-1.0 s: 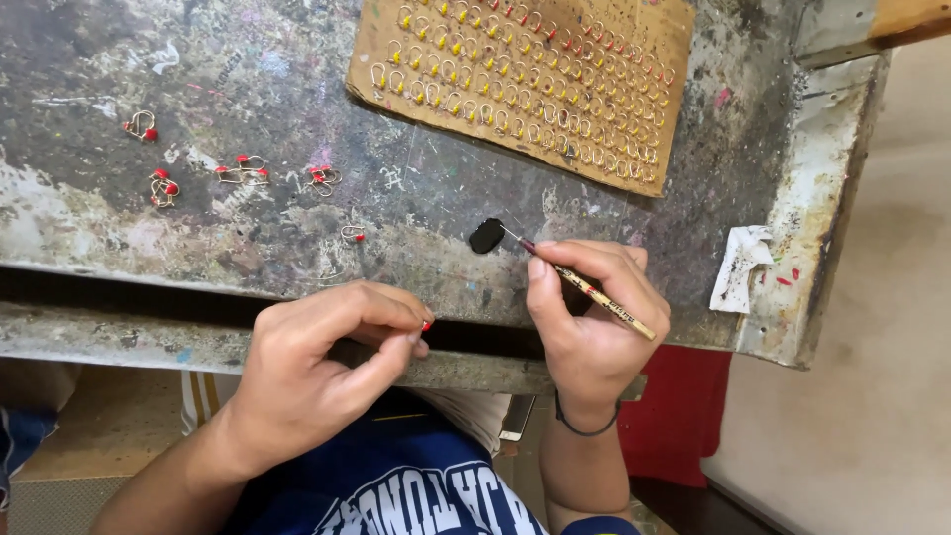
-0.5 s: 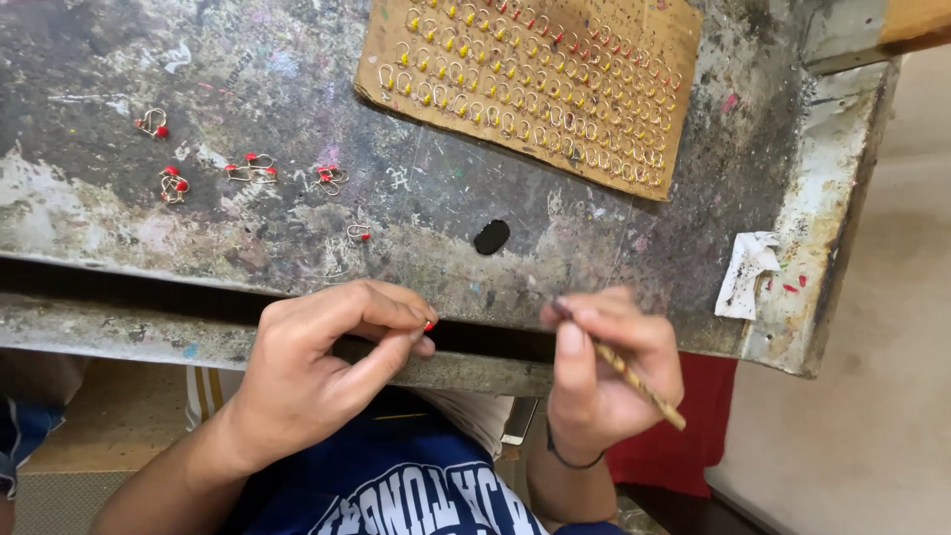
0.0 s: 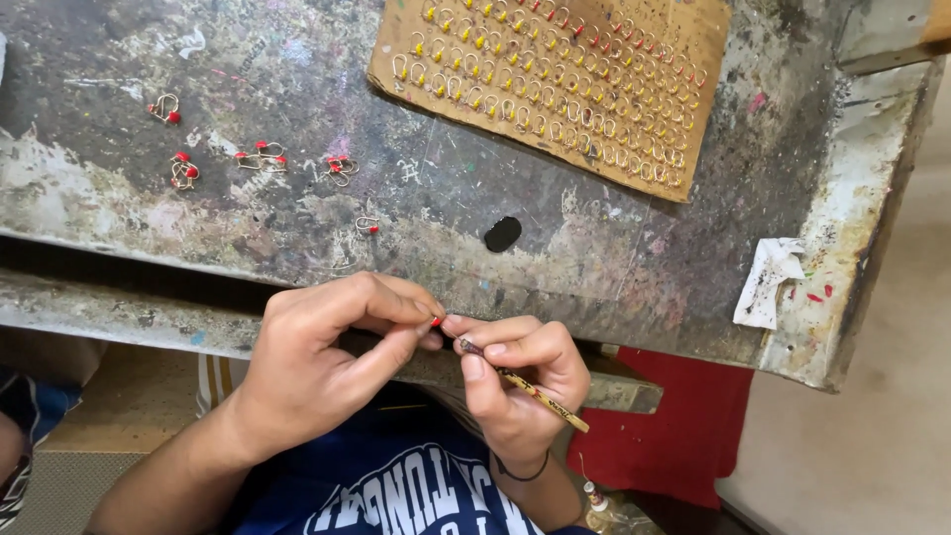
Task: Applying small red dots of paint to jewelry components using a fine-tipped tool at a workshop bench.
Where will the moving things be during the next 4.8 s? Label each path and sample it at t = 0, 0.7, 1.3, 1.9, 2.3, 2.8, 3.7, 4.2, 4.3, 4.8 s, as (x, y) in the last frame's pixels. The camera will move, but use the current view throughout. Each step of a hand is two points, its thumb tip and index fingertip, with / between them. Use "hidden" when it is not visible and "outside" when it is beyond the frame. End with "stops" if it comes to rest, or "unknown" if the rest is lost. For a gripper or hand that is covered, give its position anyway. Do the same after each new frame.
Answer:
fine-tipped paint tool with gold patterned handle: (519, 382) (515, 380) (514, 378) (512, 378) (515, 381) (598, 293) (602, 401) (506, 390) stops
small wire jewelry piece with red tip: (435, 321) (436, 321) (436, 320) (435, 321) (434, 322) (428, 326) (418, 335) (424, 335) stops
right hand: (469, 352)/(495, 362) (465, 350)/(492, 358) (467, 348)/(493, 356) (465, 351)/(491, 359) (471, 350)/(497, 358) (561, 258)/(561, 257) (559, 372)/(576, 362) (466, 368)/(491, 374) stops

